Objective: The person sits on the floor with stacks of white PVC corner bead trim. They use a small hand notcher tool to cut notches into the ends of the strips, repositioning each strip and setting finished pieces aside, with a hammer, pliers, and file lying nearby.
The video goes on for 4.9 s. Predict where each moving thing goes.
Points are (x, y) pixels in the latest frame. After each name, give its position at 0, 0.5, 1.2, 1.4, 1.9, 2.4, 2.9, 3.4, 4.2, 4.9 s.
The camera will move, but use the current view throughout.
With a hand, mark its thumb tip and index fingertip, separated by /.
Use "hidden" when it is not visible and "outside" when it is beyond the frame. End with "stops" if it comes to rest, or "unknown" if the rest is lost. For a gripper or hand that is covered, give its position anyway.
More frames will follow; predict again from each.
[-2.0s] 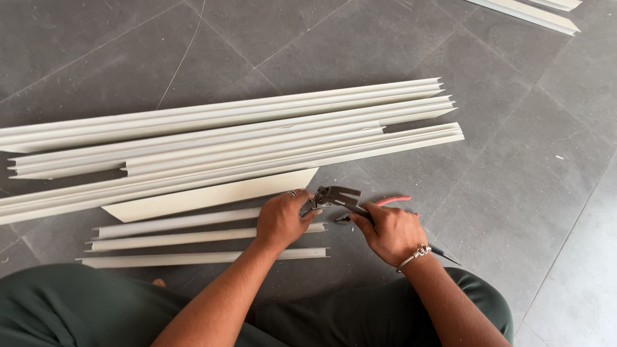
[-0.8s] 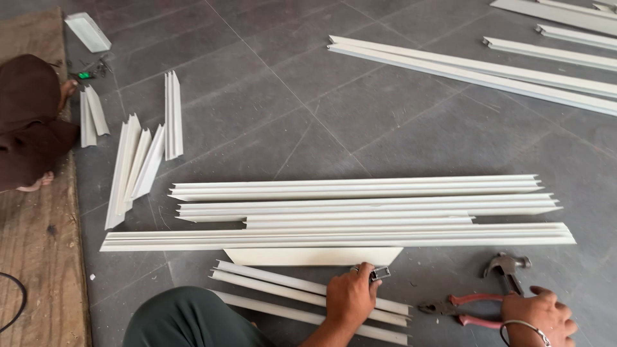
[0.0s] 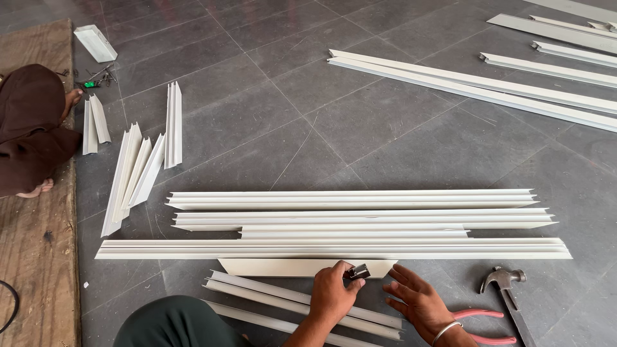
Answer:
claw hammer with metal handle: (511, 304) (511, 304) (511, 304) (511, 304) (511, 304) (511, 304) (511, 304) (511, 304) (508, 286) (450, 282)
small metal notcher tool: (358, 273) (362, 272) (365, 268) (383, 279) (386, 281) stops
short white mitered trim strip: (307, 268) (315, 273) (314, 268) (314, 266) (320, 259) (321, 258) (318, 259) (316, 259) (309, 266) (311, 264)
left hand: (363, 282)/(352, 273) (369, 282)/(358, 273) (372, 276)/(362, 264) (386, 288)/(379, 271) stops
right hand: (394, 282)/(396, 270) (403, 280)/(408, 271) (399, 294)/(404, 282) (399, 294)/(403, 281) (399, 294)/(398, 280) (401, 294)/(397, 280) (402, 294)/(399, 279) (443, 286)/(453, 265) (515, 304)/(521, 305) (435, 293)/(445, 297)

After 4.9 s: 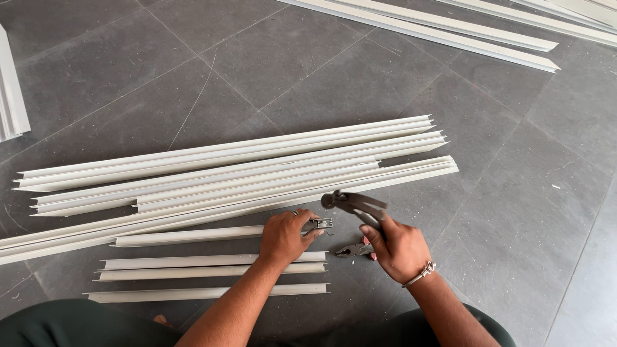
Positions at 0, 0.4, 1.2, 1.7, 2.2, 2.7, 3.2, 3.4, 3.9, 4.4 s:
claw hammer with metal handle: (371, 218) (374, 211) (406, 244) stops
small metal notcher tool: (321, 224) (321, 223) (328, 221) (351, 222) (363, 228) (363, 218) (355, 228) (352, 232) (344, 243) (362, 212)
short white mitered trim strip: (222, 233) (222, 235) (224, 233) (229, 230) (248, 237) (110, 138) outside outside hidden hidden
bunch of short white trim strips: (212, 272) (212, 272) (212, 272) (221, 271) (241, 266) (102, 161) outside outside hidden hidden
left hand: (322, 233)/(314, 220) (324, 232)/(313, 220) (327, 230)/(323, 216) (221, 303)/(250, 223) (224, 280)/(233, 231) (118, 212)/(67, 158) outside outside (184, 225)/(168, 198) (161, 202)/(151, 199)
right hand: (362, 227)/(371, 228) (371, 223)/(381, 226) (347, 221)/(355, 201) (350, 222)/(352, 210) (360, 225)/(363, 212) (358, 214)/(361, 198) (345, 204)/(352, 190) (357, 205)/(365, 192) (351, 244)/(359, 232) (363, 215)/(369, 208)

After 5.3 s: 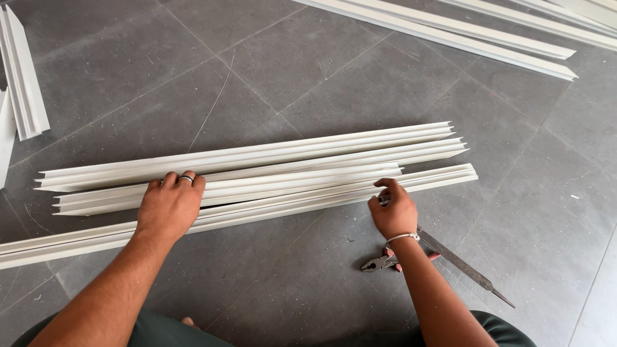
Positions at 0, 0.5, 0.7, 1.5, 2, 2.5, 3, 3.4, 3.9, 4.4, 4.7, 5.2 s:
small metal notcher tool: (385, 198) (327, 173) (327, 175) (332, 235) (349, 288) stops
red-handled pliers: (391, 260) (391, 260) (391, 260) (391, 260) (391, 260) (391, 276) (395, 250) (353, 231) (333, 248) (340, 249) (334, 248) (332, 245)
pair of medium white trim strips: (284, 184) (282, 186) (290, 186) (209, 259) (215, 259) (217, 255) stops
left hand: (185, 197)/(192, 185) (189, 193)/(192, 183) (174, 201)/(176, 189) (260, 266)/(258, 228) (242, 256)/(247, 235) (288, 258)/(286, 227) (291, 255)/(287, 226) (295, 252)/(291, 224) stops
right hand: (373, 196)/(377, 184) (331, 185)/(329, 167) (331, 186)/(332, 170) (312, 240)/(327, 229) (379, 254)/(384, 236) (399, 273)/(399, 250) (402, 239)/(400, 213) (377, 219)/(365, 187) (400, 208)/(372, 190) (392, 213)/(372, 198) (392, 201)/(354, 187) (387, 202)/(360, 178)

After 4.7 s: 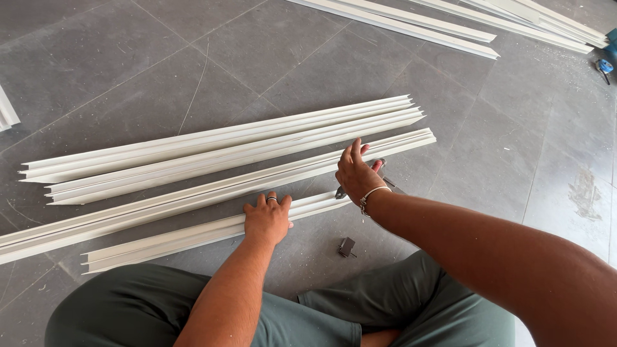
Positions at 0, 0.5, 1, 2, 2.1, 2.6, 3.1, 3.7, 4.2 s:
red-handled pliers: (354, 178) (351, 177) (353, 179) (352, 178) (353, 177) (353, 179) (358, 174) (362, 190) (389, 207)
pair of medium white trim strips: (219, 230) (218, 230) (218, 230) (218, 231) (218, 231) (216, 231) (217, 233) (212, 233) (205, 235)
left hand: (291, 225)/(285, 202) (291, 223)/(285, 199) (291, 224)/(285, 200) (291, 225)/(284, 201) (291, 225)/(285, 200) (290, 224)/(283, 200) (290, 226)/(282, 203) (288, 224)/(280, 202) (276, 228)/(269, 205)
right hand: (378, 159)/(343, 154) (373, 162)/(348, 144) (376, 168)/(350, 149) (383, 155)/(360, 147) (378, 160)/(375, 162) (385, 166)/(350, 156) (381, 161)/(348, 153) (392, 189)/(357, 168) (379, 211)/(394, 211)

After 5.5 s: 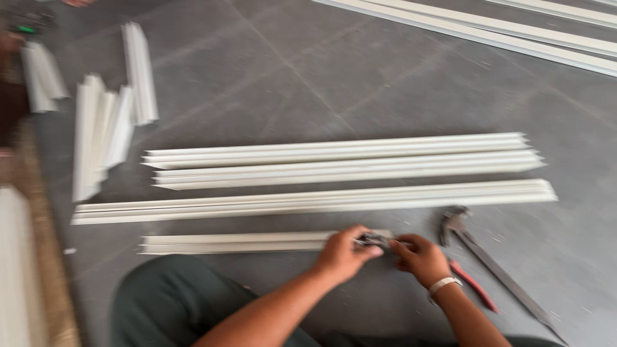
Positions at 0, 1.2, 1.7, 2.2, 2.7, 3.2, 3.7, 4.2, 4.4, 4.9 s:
claw hammer with metal handle: (490, 264) (490, 264) (490, 264) (490, 264) (490, 264) (463, 236) (468, 241) (472, 216) (453, 233) (433, 256)
pair of medium white trim strips: (270, 243) (254, 243) (248, 243) (246, 243) stops
left hand: (381, 251)/(372, 234) (383, 261)/(372, 246) (375, 248)/(366, 234) (374, 261)/(369, 243) (373, 259)/(367, 243) (372, 259)/(365, 244) (372, 261)/(366, 245) (375, 260)/(369, 246) stops
right hand: (391, 240)/(394, 240) (387, 238)/(375, 242) (391, 233)/(395, 236) (389, 255)/(389, 255) (417, 233)/(420, 228) (448, 239)/(462, 223) (445, 243)/(455, 228) (455, 210)/(461, 215) (433, 227)/(441, 227) (410, 254)/(413, 251)

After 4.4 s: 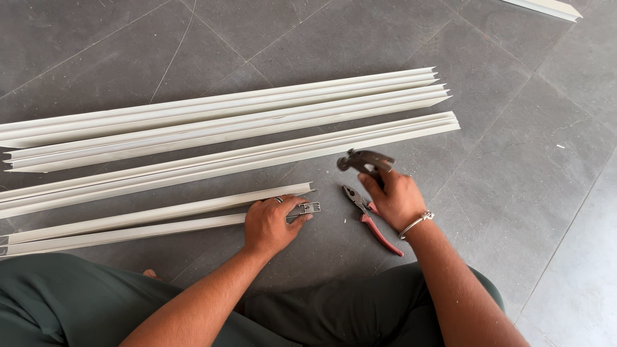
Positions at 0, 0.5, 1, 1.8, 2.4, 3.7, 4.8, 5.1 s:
claw hammer with metal handle: (379, 178) (358, 205) (365, 181) (368, 166) (365, 167) (420, 202) (419, 231) (419, 231)
small metal notcher tool: (308, 208) (310, 209) (310, 208) (299, 187) (303, 187) (291, 171) (370, 174) (402, 164)
pair of medium white trim strips: (159, 222) (159, 221) (161, 219) (162, 221) (164, 219) (162, 221) (169, 222) (272, 69)
left hand: (311, 217)/(304, 204) (314, 218)/(305, 205) (314, 216)/(306, 203) (300, 197)/(295, 184) (304, 197)/(299, 185) (296, 180)/(289, 166) (209, 220)/(207, 196) (247, 141)/(219, 121)
right hand: (361, 176)/(370, 174) (339, 206)/(343, 203) (349, 181)/(358, 189) (351, 168)/(365, 183) (347, 169)/(362, 183) (388, 187)/(394, 180) (356, 173)/(361, 169) (388, 160)/(392, 157)

